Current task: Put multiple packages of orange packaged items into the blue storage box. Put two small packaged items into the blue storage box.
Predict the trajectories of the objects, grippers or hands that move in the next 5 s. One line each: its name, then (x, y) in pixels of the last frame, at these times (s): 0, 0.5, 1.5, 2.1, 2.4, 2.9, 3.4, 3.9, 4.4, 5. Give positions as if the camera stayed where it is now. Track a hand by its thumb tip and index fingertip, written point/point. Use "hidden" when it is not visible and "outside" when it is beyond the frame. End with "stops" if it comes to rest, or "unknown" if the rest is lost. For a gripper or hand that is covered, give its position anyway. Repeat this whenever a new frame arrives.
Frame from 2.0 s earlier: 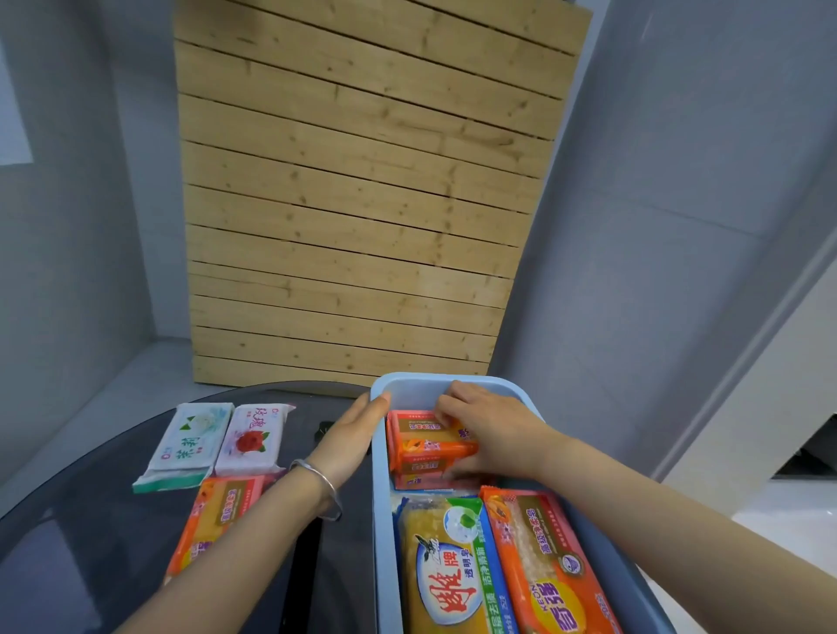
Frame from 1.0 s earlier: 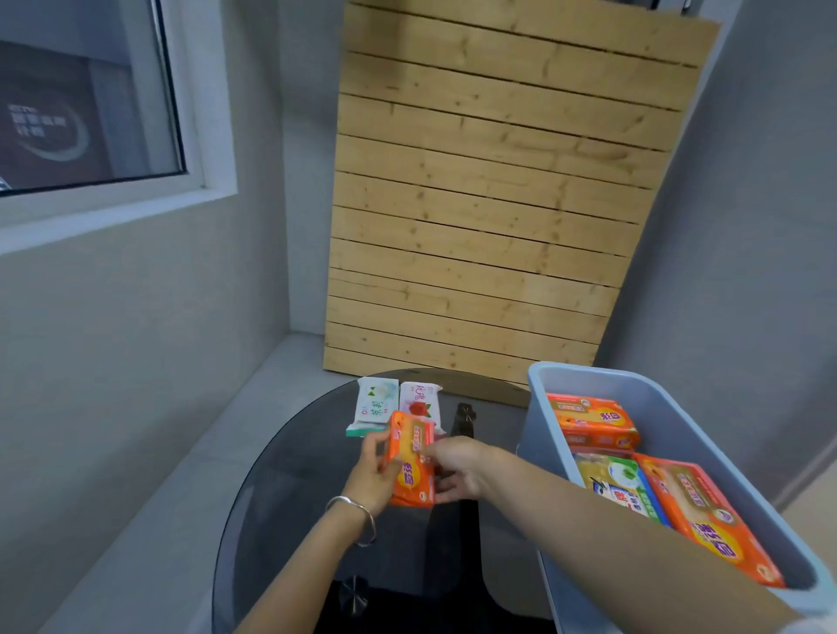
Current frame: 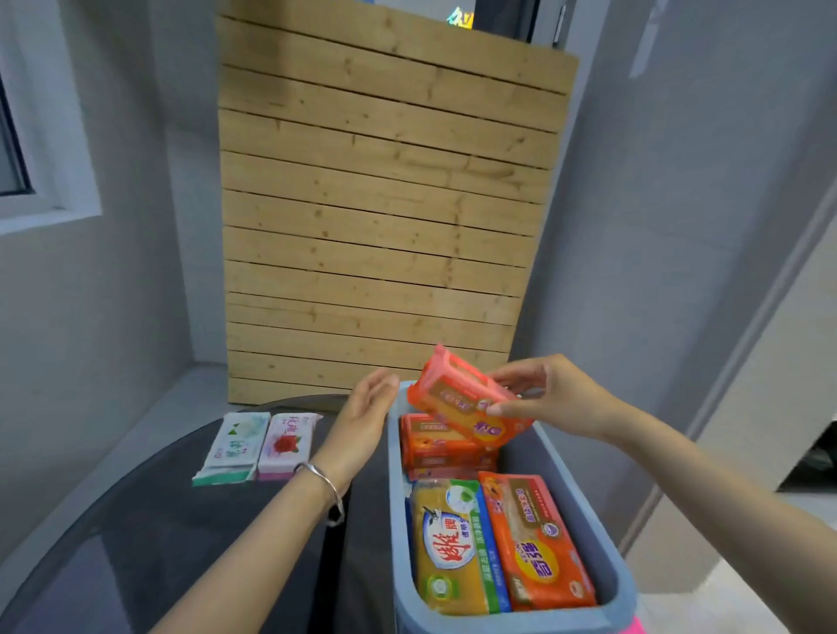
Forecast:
orange soap package: (467, 399) (451, 458) (442, 461) (442, 461) (442, 461) (442, 461) (442, 461) (442, 461) hidden hidden
small green and white packet: (234, 446) (234, 446) (234, 446) (249, 445) (230, 439) (246, 343) (431, 379) (436, 410) (443, 431) (232, 428)
small pink rose packet: (288, 444) (288, 444) (288, 444) (285, 442) (269, 439) (301, 345) (489, 385) (484, 425) (489, 428) (306, 423)
left hand: (396, 378)/(392, 362) (410, 409)/(403, 383) (245, 424)/(242, 408) (230, 440)/(232, 442) (215, 433)/(217, 425) (234, 341)/(224, 317) (434, 379)/(408, 355) (424, 398)/(413, 375) (433, 423)/(419, 379) (433, 440)/(423, 423)
right hand: (486, 412)/(476, 387) (468, 464)/(457, 443) (332, 382)/(331, 368) (268, 442)/(281, 445) (258, 444)/(288, 416) (292, 356)/(319, 319) (481, 392)/(487, 360) (476, 425)/(488, 400) (480, 430)/(472, 404) (528, 461)/(507, 467)

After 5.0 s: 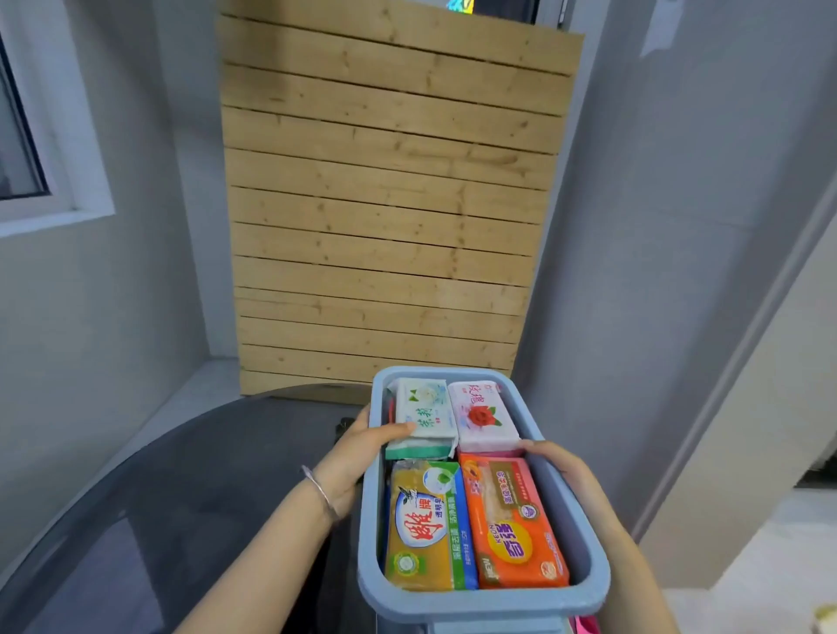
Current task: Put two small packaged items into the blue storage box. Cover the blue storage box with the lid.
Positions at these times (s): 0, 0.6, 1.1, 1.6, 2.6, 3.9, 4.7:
blue storage box: (473, 494) (432, 458) (333, 478) (227, 498) (156, 596) stops
white box lid with handle: hidden hidden (476, 509) (476, 509) (464, 568) (374, 273) (245, 401)
left hand: (415, 423)/(409, 408) (375, 361)/(391, 368) unknown
right hand: (509, 443)/(491, 451) (484, 415)/(466, 388) unknown

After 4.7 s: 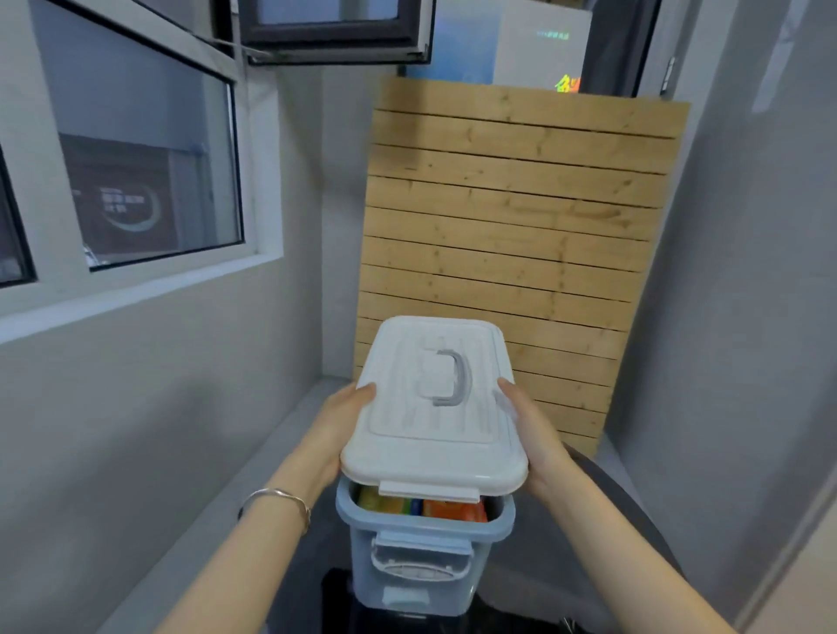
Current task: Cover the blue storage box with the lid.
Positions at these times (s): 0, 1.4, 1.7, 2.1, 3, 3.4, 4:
blue storage box: (424, 543) (491, 496) (514, 473) (511, 471) (484, 470) stops
white box lid with handle: (435, 403) (492, 433) (507, 418) (505, 417) (484, 417) stops
left hand: (374, 386)/(385, 386) (478, 450)/(455, 455) (536, 437)/(486, 456) (437, 389)/(408, 416) (409, 421)/(407, 425) (403, 403)/(399, 402) (400, 398)/(391, 398)
right hand: (495, 381)/(479, 385) (584, 479)/(561, 468) (600, 465)/(601, 454) (586, 454)/(608, 433) (542, 424)/(558, 398) (517, 446)/(515, 410) (518, 445)/(519, 403)

